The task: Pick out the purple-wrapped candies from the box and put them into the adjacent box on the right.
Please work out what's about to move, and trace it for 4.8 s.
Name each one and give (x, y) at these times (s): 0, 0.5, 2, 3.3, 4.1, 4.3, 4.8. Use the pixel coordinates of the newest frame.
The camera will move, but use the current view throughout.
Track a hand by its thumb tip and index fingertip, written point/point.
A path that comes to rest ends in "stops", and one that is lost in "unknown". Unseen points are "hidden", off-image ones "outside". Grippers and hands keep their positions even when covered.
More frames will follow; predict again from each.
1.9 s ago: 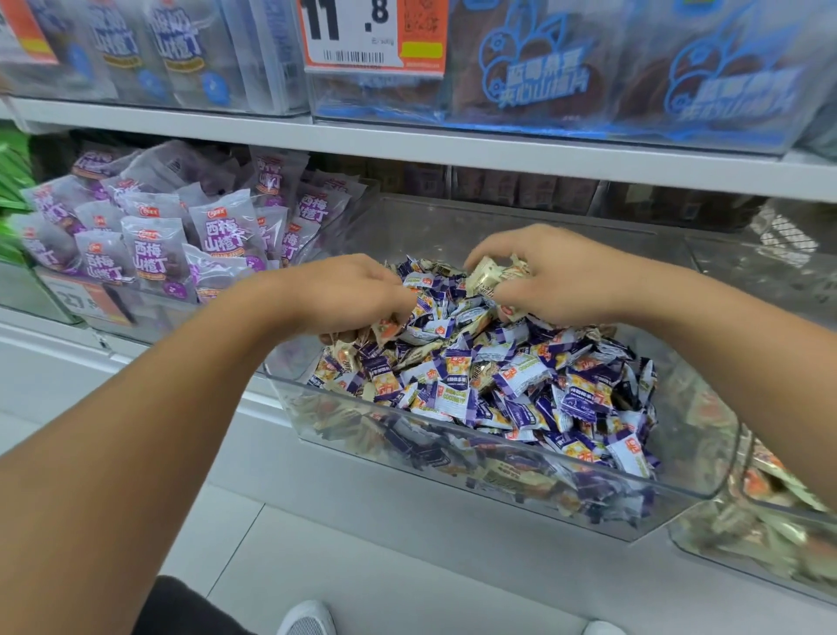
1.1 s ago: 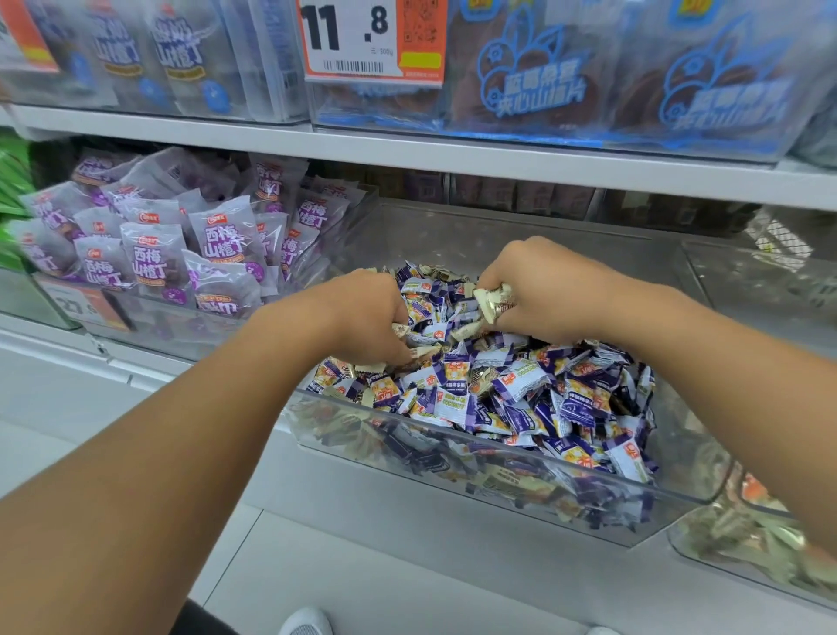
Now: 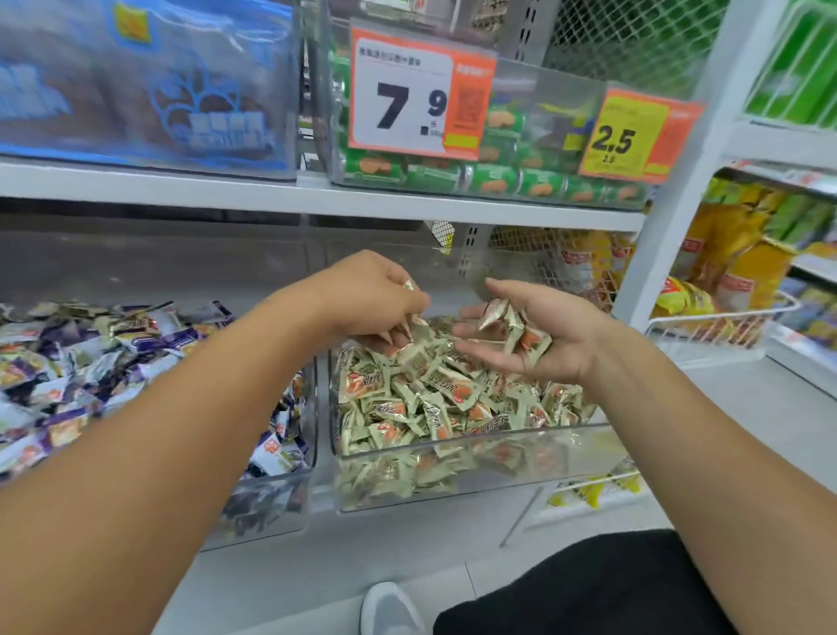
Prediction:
first bunch of cream-gold candies: (513, 330) (500, 350) hidden hidden hidden hidden hidden
third bunch of cream-gold candies: hidden hidden hidden outside (2, 323) outside outside
left hand: (427, 295)/(422, 310) (418, 287)/(433, 289) outside outside (14, 308)/outside outside outside
right hand: (483, 289)/(465, 320) (506, 271)/(489, 278) (226, 385)/(204, 353) (113, 395)/(155, 380) (57, 261)/(61, 272) (104, 311)/(128, 296) (128, 344)/(169, 334)

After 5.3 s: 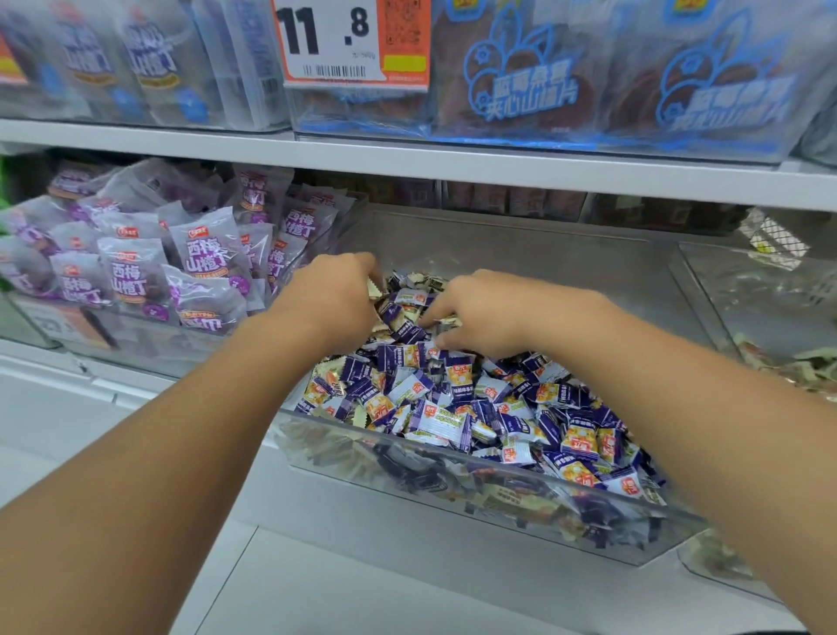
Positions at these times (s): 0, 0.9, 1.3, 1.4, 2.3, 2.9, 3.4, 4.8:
third bunch of cream-gold candies: (375, 291) (425, 336) (432, 331) (433, 329) (389, 312) (811, 302) outside hidden
fourth bunch of cream-gold candies: (447, 322) (554, 322) (470, 342) (483, 349) (478, 333) outside outside hidden
left hand: (357, 299)/(381, 282) (457, 360)/(429, 355) (446, 355)/(430, 340) (437, 341)/(415, 341) (410, 332)/(389, 336) outside/(830, 330) outside (327, 374)/(323, 392)
right hand: (432, 340)/(414, 320) (541, 351)/(572, 340) (453, 376)/(449, 353) (468, 376)/(465, 355) (457, 350)/(476, 345) outside outside (435, 412)/(429, 406)

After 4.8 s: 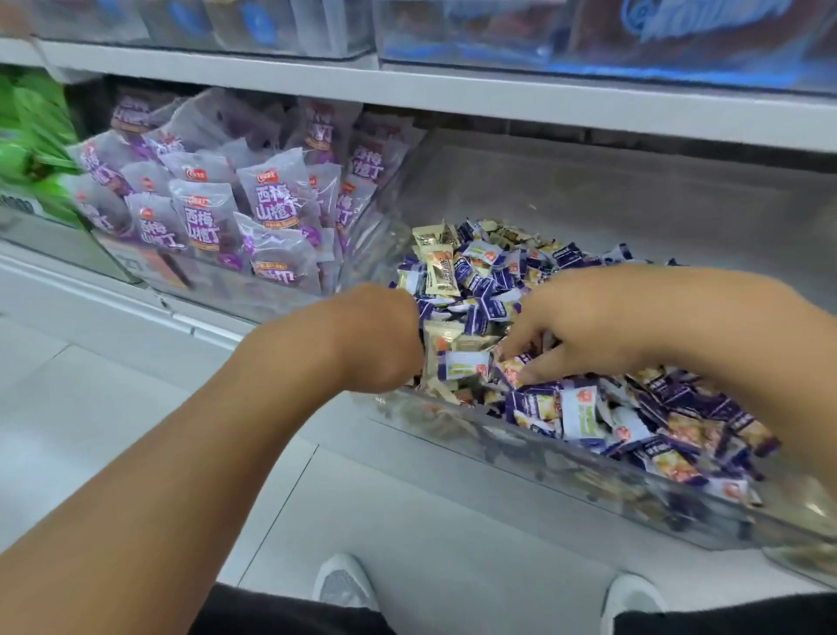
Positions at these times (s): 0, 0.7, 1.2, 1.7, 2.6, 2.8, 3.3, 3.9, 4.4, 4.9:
fifth bunch of cream-gold candies: hidden (457, 358) (471, 338) (438, 332) (471, 299) (491, 314) (468, 274) (467, 317) (420, 210) (433, 284)
sixth bunch of cream-gold candies: hidden hidden hidden hidden hidden (530, 323) (536, 314) (521, 316) (534, 246) (466, 277)
left hand: (403, 337)/(398, 352) (470, 377)/(422, 363) (473, 370)/(473, 317) (445, 327)/(422, 348) (496, 322)/(481, 301) (498, 340)/(509, 294) (479, 289)/(460, 279) (486, 344)/(434, 321) (446, 226)/(431, 224) (455, 317)/(439, 306)
right hand: (513, 383)/(504, 373) (513, 430)/(494, 422) (587, 318)/(565, 291) (459, 328)/(470, 383) (548, 299)/(560, 300) (521, 348)/(565, 320) (549, 301)/(590, 294) (516, 325)/(529, 307) (517, 262)/(524, 255) (472, 288)/(501, 271)

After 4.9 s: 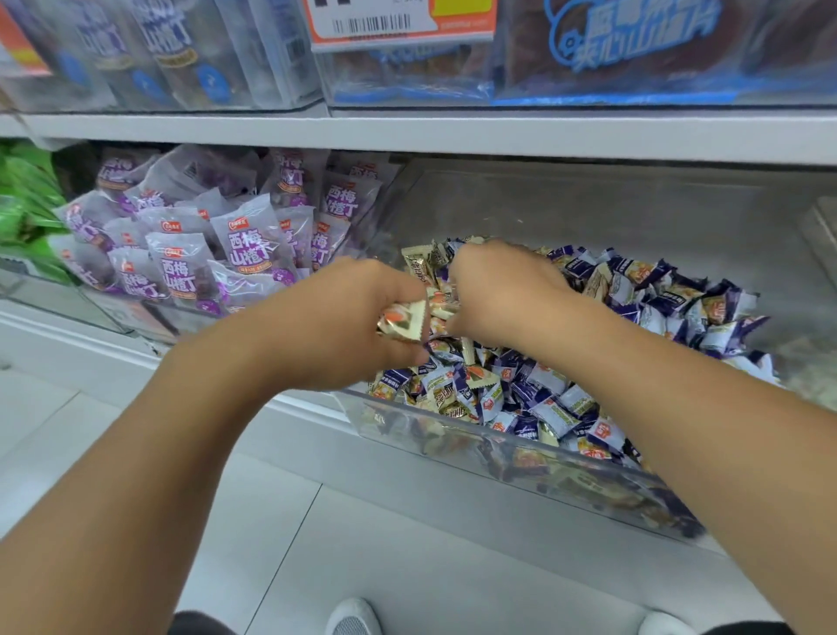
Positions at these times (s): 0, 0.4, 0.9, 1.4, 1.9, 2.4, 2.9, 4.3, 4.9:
fifth bunch of cream-gold candies: (404, 321) (435, 357) (430, 289) (424, 296) (427, 308) (620, 247) outside hidden hidden
sixth bunch of cream-gold candies: (443, 309) (498, 291) (530, 296) (485, 351) (482, 331) outside outside hidden hidden
left hand: (429, 352)/(411, 343) (431, 401)/(439, 384) (444, 299)/(446, 284) (428, 300)/(428, 284) (436, 306)/(432, 290) (654, 247)/(661, 219) outside (431, 338)/(418, 308) (456, 323)/(431, 282)
right hand: (451, 318)/(477, 301) (479, 304)/(516, 306) (529, 250)/(476, 276) (469, 386)/(456, 341) (476, 330)/(492, 321) outside/(832, 314) outside (510, 282)/(444, 249) (511, 344)/(487, 311)

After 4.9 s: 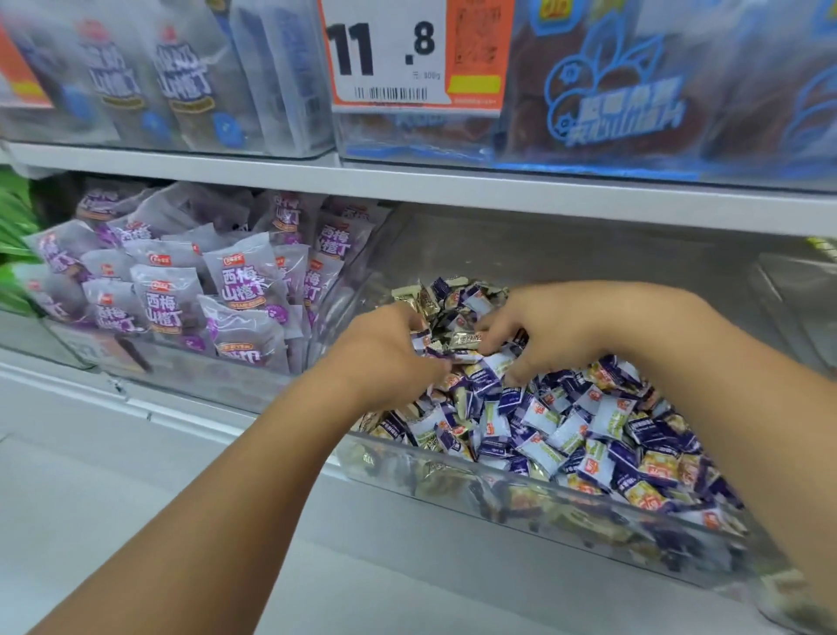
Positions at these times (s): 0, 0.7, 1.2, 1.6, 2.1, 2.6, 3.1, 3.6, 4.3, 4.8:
seventh bunch of cream-gold candies: hidden (434, 323) (452, 304) (514, 295) (510, 304) (494, 330) (450, 299) (437, 325) (432, 330) (431, 317)
eighth bunch of cream-gold candies: (464, 340) (513, 306) (596, 310) (598, 310) (663, 289) (605, 313) (645, 340) (603, 367) (586, 381) (500, 405)
left hand: (448, 360)/(422, 321) (426, 342)/(428, 324) (483, 329)/(458, 315) (512, 295)/(517, 283) (536, 297)/(493, 282) (515, 355)/(474, 321) (456, 317)/(471, 296) (422, 338)/(449, 308) (435, 344)/(443, 320) (417, 333)/(433, 309)
right hand: (501, 381)/(475, 349) (510, 321)/(506, 315) (588, 298)/(590, 313) (589, 331)/(605, 312) (614, 254)/(650, 270) (569, 340)/(581, 335) (620, 382)/(613, 372) (603, 363)/(559, 389) (588, 382)/(564, 417) (492, 412)/(457, 431)

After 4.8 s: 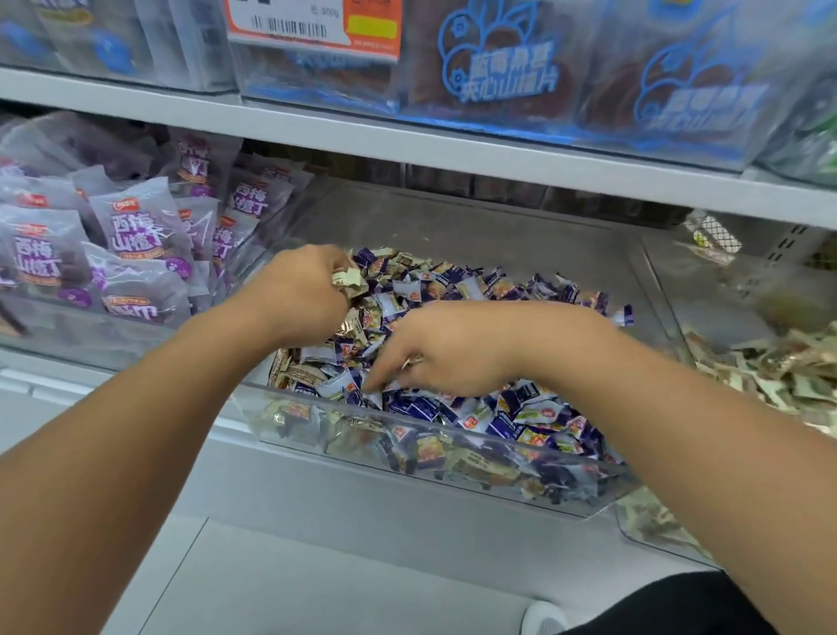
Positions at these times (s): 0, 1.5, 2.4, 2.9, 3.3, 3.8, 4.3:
seventh bunch of cream-gold candies: (349, 281) (470, 317) (461, 332) (472, 327) (468, 331) (475, 332) (488, 282)
eighth bunch of cream-gold candies: (409, 363) (508, 324) (500, 328) (534, 303) (544, 302) (539, 308) (567, 311)
left hand: (334, 296)/(353, 274) (469, 334)/(449, 337) (490, 366)/(454, 341) (485, 354)/(499, 341) (468, 353)/(483, 354) (494, 353)/(467, 332) (488, 274)/(490, 284)
right hand: (401, 369)/(367, 388) (490, 347)/(487, 328) (513, 320)/(515, 322) (535, 296)/(558, 304) (541, 298)/(562, 299) (538, 309)/(557, 310) (571, 305)/(587, 314)

